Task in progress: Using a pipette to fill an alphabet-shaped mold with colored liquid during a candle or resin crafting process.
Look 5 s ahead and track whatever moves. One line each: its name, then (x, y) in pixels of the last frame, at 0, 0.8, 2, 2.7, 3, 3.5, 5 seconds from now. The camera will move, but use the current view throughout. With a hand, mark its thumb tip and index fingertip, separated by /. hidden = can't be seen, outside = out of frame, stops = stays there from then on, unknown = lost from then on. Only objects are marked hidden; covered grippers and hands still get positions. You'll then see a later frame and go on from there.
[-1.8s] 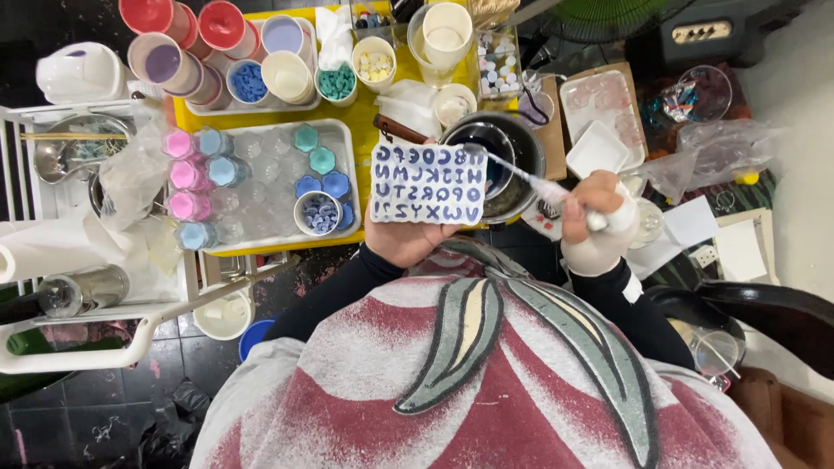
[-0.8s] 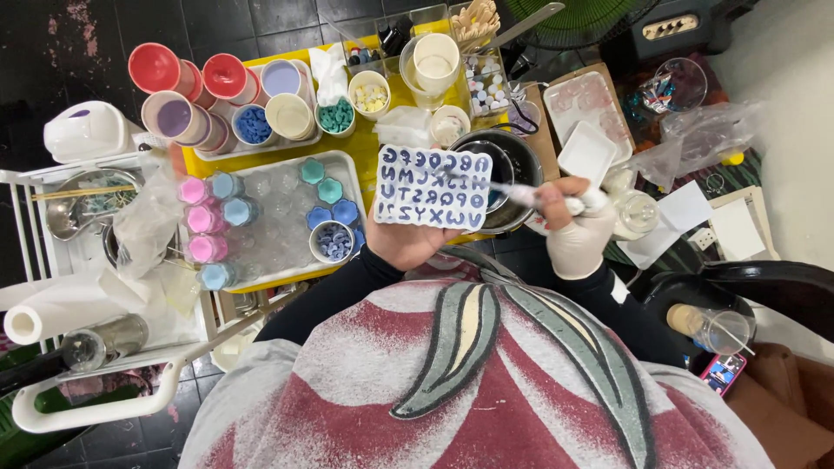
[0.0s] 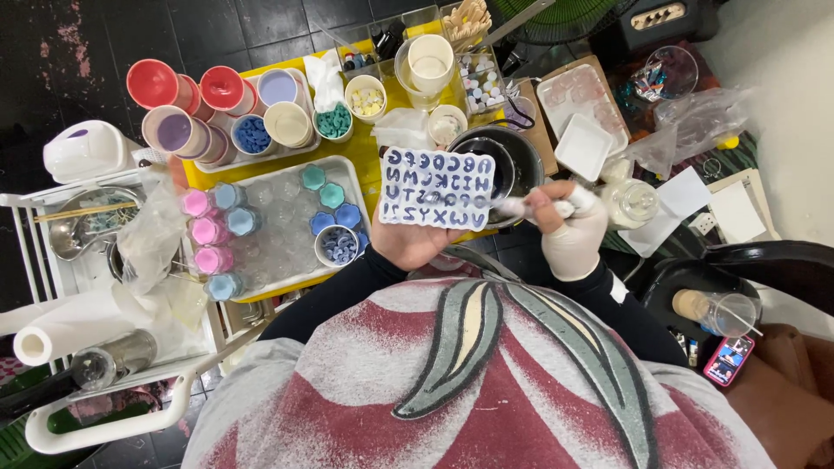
white silicone alphabet mold: (437, 189) (444, 195) (441, 194) (433, 190) (414, 193) (399, 190) (444, 182)
long metal spoon with white wrapped handle: (502, 206) (478, 200) (472, 208) (548, 170) (518, 184) (535, 177) (471, 194)
left hand: (399, 173)/(446, 158) (402, 174)/(452, 158) (400, 174)/(451, 154) (392, 175)/(443, 158) (372, 179)/(416, 154) (356, 180)/(401, 151) (399, 172)/(455, 161)
right hand: (538, 195)/(534, 201) (509, 195)/(506, 199) (503, 202)/(506, 206) (589, 177)/(585, 184) (535, 181)/(541, 184) (567, 163)/(561, 171) (500, 190)/(504, 191)

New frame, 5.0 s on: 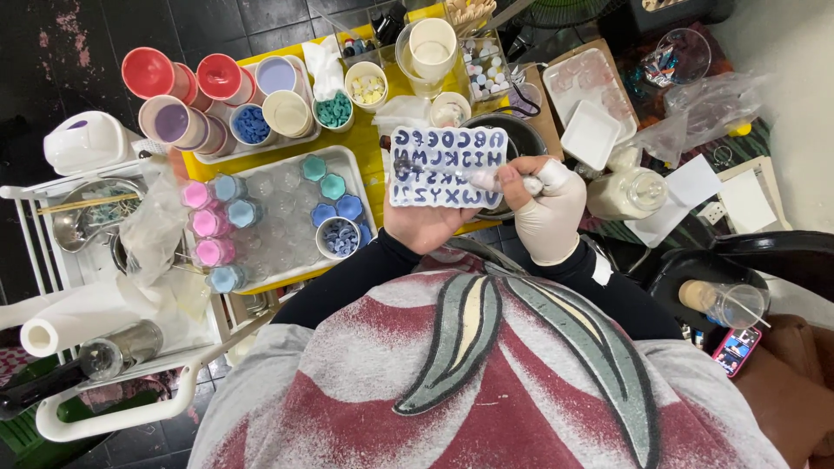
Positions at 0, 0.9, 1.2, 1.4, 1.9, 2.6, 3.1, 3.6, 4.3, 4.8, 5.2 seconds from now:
long metal spoon with white wrapped handle: (474, 177) (476, 176) (479, 185) (478, 172) (478, 186) (457, 204) (469, 194) (467, 196) (490, 194) (477, 209) (479, 190)
left hand: (402, 157)/(458, 145) (405, 160)/(460, 145) (400, 162)/(453, 146) (398, 162)/(453, 146) (405, 159)/(451, 147) (392, 161)/(450, 147) (397, 159)/(444, 134) (394, 152)/(447, 128) (396, 156)/(443, 135) stops
right hand: (504, 173)/(508, 174) (496, 173)/(505, 179) (505, 185)/(517, 195) (507, 174)/(509, 175) (494, 199)/(504, 196) (466, 228)/(473, 216) (483, 209)/(493, 204) (483, 209)/(491, 203) (509, 202)/(514, 202) (500, 212)/(504, 211) (507, 190)/(507, 187)

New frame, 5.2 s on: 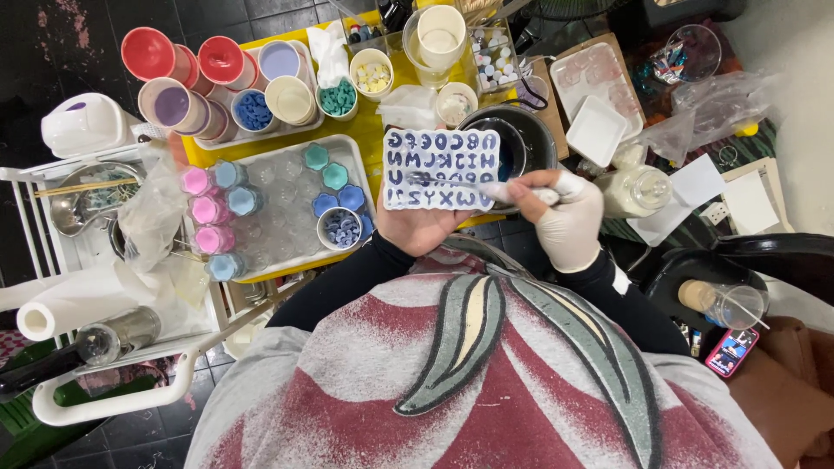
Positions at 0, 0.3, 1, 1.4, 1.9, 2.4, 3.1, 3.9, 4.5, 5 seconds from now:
white silicone alphabet mold: (440, 169) (441, 171) (436, 171) (436, 174) (427, 179) (395, 186) (406, 188) (407, 181) stops
long metal spoon with white wrapped handle: (487, 189) (506, 182) (541, 188) (570, 183) (599, 169) (540, 155) (533, 143) (547, 138) stops
left hand: (397, 153)/(447, 129) (400, 153)/(449, 132) (392, 158)/(443, 135) (391, 159)/(443, 132) (380, 163)/(431, 138) (343, 180)/(392, 149) (356, 174)/(415, 150) (359, 166)/(416, 143) stops
right hand: (516, 190)/(516, 187) (531, 178)/(531, 178) (566, 183)/(568, 183) (590, 175)/(591, 180) (633, 162)/(630, 164) (554, 149)/(566, 144) (555, 143)/(561, 135) (575, 144)/(584, 137) (571, 153)/(585, 130) (568, 163)/(602, 139)

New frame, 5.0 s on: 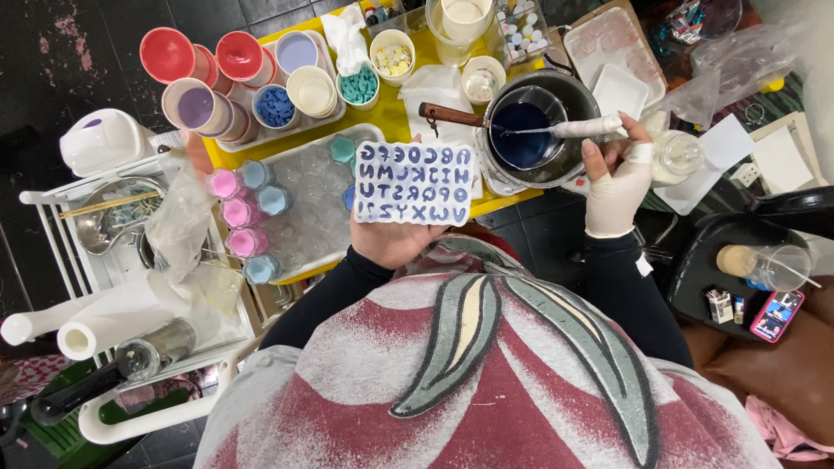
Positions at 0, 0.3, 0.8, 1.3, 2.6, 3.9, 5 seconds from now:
white silicone alphabet mold: (413, 184) (415, 184) (415, 194) (405, 210) (410, 175) (446, 121) (440, 125)
left hand: (365, 169)/(418, 142) (363, 169)/(418, 142) (361, 174)/(419, 149) (362, 188)/(421, 174) (335, 109)/(398, 139) (423, 87)/(425, 104) (433, 108)/(408, 105)
right hand: (585, 146)/(619, 117) (598, 137)/(630, 115) (494, 195)/(477, 176) (468, 198)/(449, 183) (460, 187)/(456, 176) (443, 150)/(489, 105) (465, 235)/(444, 205)

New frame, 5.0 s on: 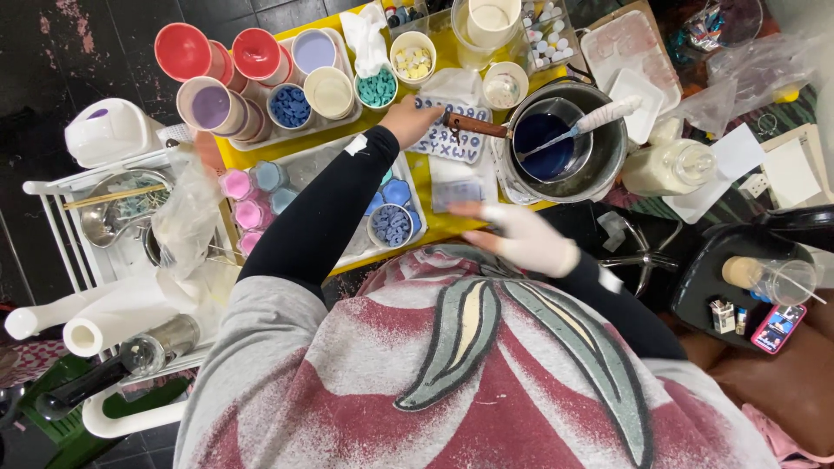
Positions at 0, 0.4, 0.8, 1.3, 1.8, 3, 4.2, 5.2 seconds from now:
white silicone alphabet mold: (448, 129) (501, 120) stops
long metal spoon with white wrapped handle: (580, 126) (580, 126) (545, 127) (537, 143) (572, 157) (619, 160) (550, 168) (521, 158)
small metal pot with wooden handle: (551, 138) (551, 138) (516, 139) (491, 152) (512, 162) (628, 120) stops
left hand: (441, 108)/(416, 104) (409, 110)/(407, 91) (442, 119)/(423, 93) (429, 82)/(420, 64) (476, 66)/(474, 40) (439, 114)/(416, 80) (402, 177)/(403, 161) (405, 188)/(406, 174)
right hand: (469, 239)/(448, 208) (631, 115)/(651, 100) (585, 99)/(599, 68) (566, 137)/(570, 118) (565, 152)/(570, 139) (625, 153)/(624, 155) (546, 174)/(546, 173) (506, 170)/(514, 159)

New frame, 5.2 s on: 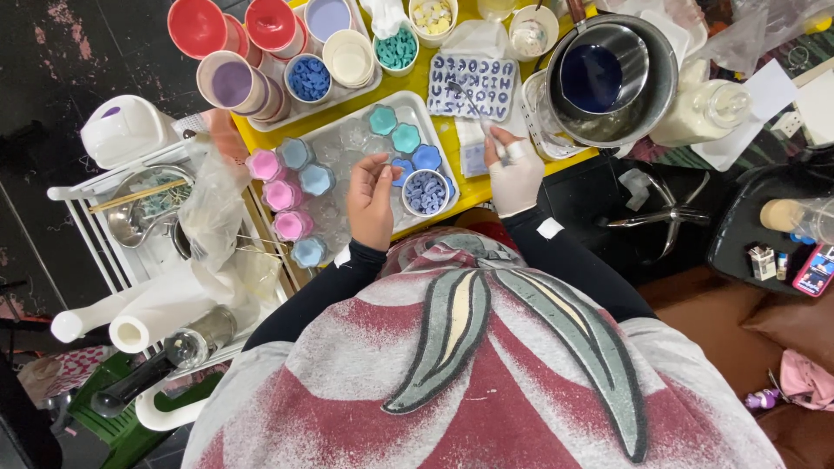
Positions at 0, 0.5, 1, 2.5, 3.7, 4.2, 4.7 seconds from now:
long metal spoon with white wrapped handle: (487, 128) (485, 140) (492, 143) (487, 126) (592, 141) (604, 123) (602, 143)
right hand: (489, 141)/(497, 128) (493, 150)/(498, 144) (494, 149)/(500, 149) (487, 131)/(492, 135) (607, 171)/(617, 173) (622, 125)/(626, 131) (632, 154)/(634, 161)

